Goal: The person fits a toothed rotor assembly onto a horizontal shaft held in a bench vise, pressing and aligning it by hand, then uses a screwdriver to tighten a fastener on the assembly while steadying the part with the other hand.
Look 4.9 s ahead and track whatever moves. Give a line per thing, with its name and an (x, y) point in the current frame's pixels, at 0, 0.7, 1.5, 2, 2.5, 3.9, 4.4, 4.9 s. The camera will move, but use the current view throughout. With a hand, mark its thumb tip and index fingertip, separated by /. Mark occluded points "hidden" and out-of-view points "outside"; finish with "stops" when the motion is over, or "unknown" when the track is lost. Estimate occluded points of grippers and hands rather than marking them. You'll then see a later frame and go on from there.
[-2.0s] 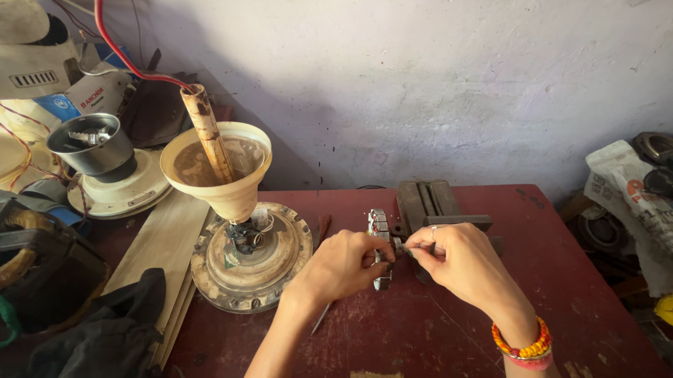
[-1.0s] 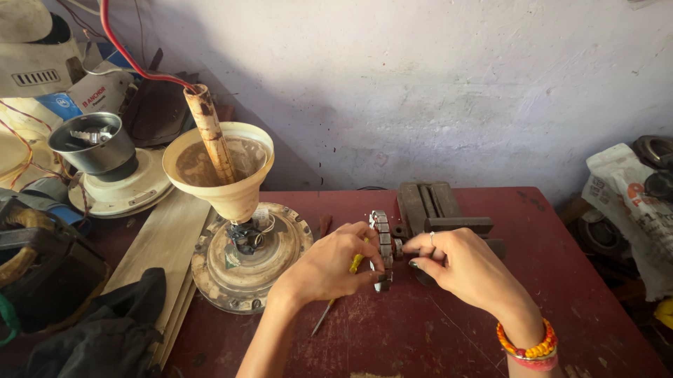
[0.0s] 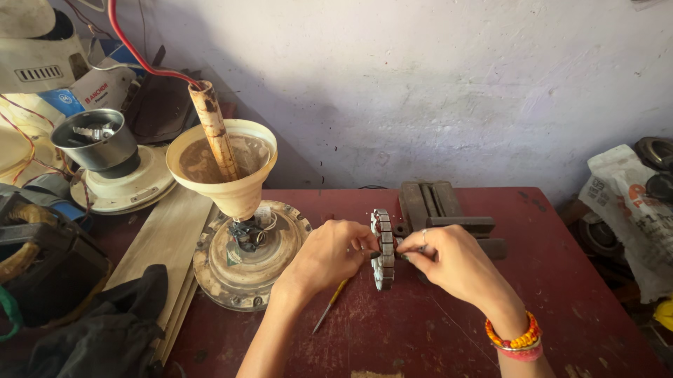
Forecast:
thin copper wire: hidden hidden hidden hidden (415, 274) (415, 271) (416, 267) (402, 267)
left hand: (364, 251)/(373, 246) (371, 239)/(369, 237) (369, 237)/(368, 234) (383, 302)/(373, 199) (393, 284)/(381, 203) (384, 294)/(384, 206) stops
right hand: (412, 256)/(401, 246) (399, 229)/(394, 221) (409, 240)/(403, 233) (413, 257)/(406, 249) (408, 257)/(403, 249) (411, 254)/(402, 243) (423, 264)/(411, 251) (405, 261)/(393, 246)

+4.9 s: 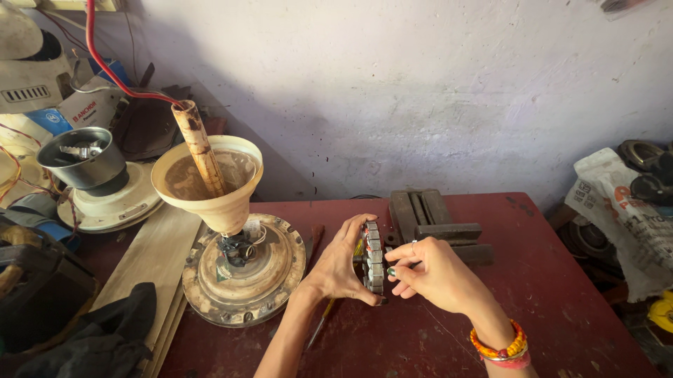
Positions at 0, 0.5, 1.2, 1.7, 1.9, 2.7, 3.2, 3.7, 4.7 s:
thin copper wire: (395, 276) (395, 281) (402, 278) (404, 276) (406, 278) (432, 264) (421, 271) hidden hidden
left hand: (376, 301)/(373, 215) (384, 303)/(368, 212) (388, 292)/(370, 215) (391, 307)/(363, 203) (393, 299)/(395, 235) (388, 288)/(385, 264) (366, 262)/(369, 251) (357, 255)/(354, 250) (353, 248)/(331, 256)
right hand: (398, 270)/(386, 255) (396, 278)/(384, 260) (404, 283)/(399, 279) (407, 283)/(396, 265) (407, 279)/(395, 257) (444, 265)/(439, 265) (433, 274)/(418, 271) (417, 258)/(403, 254) (405, 265)/(389, 254)

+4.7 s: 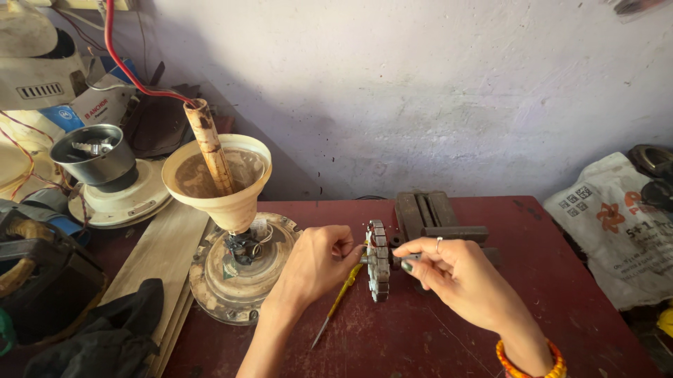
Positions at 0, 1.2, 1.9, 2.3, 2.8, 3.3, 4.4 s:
left hand: (358, 249)/(336, 256) (350, 253)/(337, 253) (341, 237)/(335, 227) (354, 231)/(353, 234) (357, 241)/(350, 233) (360, 249)/(358, 242) (367, 311)/(384, 290)
right hand: (410, 267)/(395, 255) (403, 280)/(389, 266) (413, 256)/(402, 247) (397, 251)/(387, 222) (415, 248)/(403, 242) (425, 254)/(409, 252) (412, 305)/(419, 306)

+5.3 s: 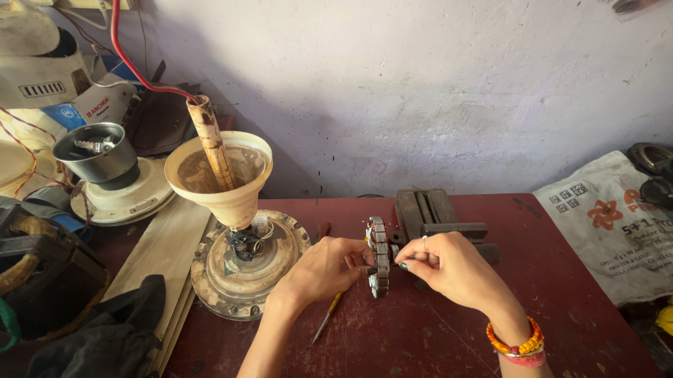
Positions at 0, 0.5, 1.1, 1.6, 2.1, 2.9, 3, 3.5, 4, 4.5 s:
left hand: (359, 268)/(368, 262) (356, 255)/(359, 247) (360, 251)/(360, 226) (371, 297)/(395, 272) (374, 281)/(378, 271) (370, 271)/(375, 264) (370, 270)/(373, 263) (365, 264)/(364, 258) (356, 252)/(351, 247) (359, 256)/(358, 250)
right hand: (404, 267)/(399, 258) (394, 243)/(390, 234) (411, 268)/(404, 263) (410, 282)/(400, 269) (415, 268)/(406, 254) (406, 256)/(394, 251) (402, 253)/(393, 249) (405, 266)/(399, 252) (405, 248)/(403, 249) (414, 252)/(405, 248)

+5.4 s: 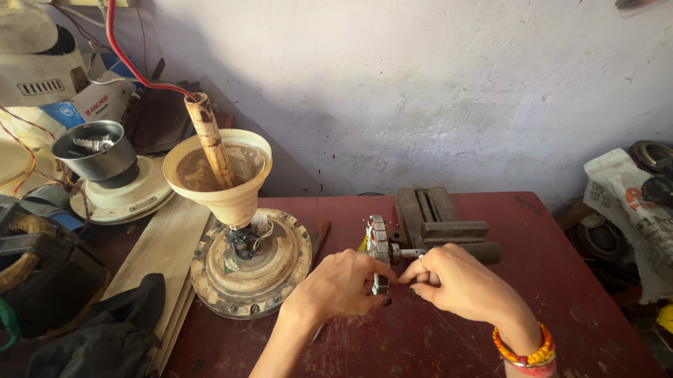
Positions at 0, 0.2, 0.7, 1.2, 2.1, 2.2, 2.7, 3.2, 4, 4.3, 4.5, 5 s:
thin copper wire: (404, 282) (416, 282) hidden hidden hidden hidden (405, 279) (442, 284) hidden hidden hidden (406, 286)
left hand: (380, 301)/(392, 279) (368, 283)/(380, 272) (366, 276)/(372, 268) (351, 258)/(361, 250) (365, 252)/(362, 243) (363, 249)/(357, 235) (384, 298)/(395, 274) (367, 287)/(389, 273) (362, 271)/(369, 262) (359, 263)/(362, 254) (359, 260)/(360, 252) (358, 261)/(361, 237)
right hand: (417, 290)/(400, 276) (426, 282)/(413, 271) (397, 250)/(389, 245) (432, 263)/(412, 259) (422, 259)/(412, 254) (429, 267)/(413, 262) (417, 284)/(405, 275) (454, 288)/(448, 283) (408, 232)/(397, 225) (398, 239)/(395, 231) (403, 245)/(401, 241) (415, 286)/(405, 280)

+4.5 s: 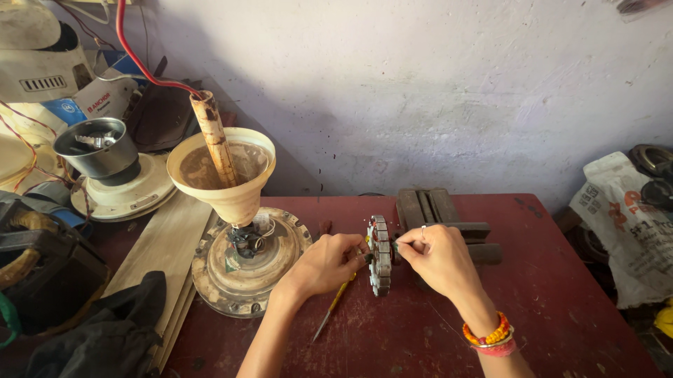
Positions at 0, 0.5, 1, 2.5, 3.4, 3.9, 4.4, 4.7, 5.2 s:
thin copper wire: hidden (406, 286) (401, 284) hidden hidden (424, 285) hidden hidden hidden
left hand: (359, 260)/(360, 252) (358, 261)/(361, 237) (369, 296)/(392, 272) (354, 259)/(361, 252) (364, 255)/(359, 242) (392, 296)/(394, 280) (366, 282)/(380, 273) (363, 269)/(370, 260) (370, 251)/(377, 253)
right hand: (403, 246)/(401, 241) (414, 286)/(405, 281) (410, 287)/(401, 280) (407, 239)/(404, 233) (425, 271)/(410, 268) (438, 286)/(427, 278) (412, 261)/(403, 258) (399, 249)/(394, 244) (399, 244)/(397, 238)

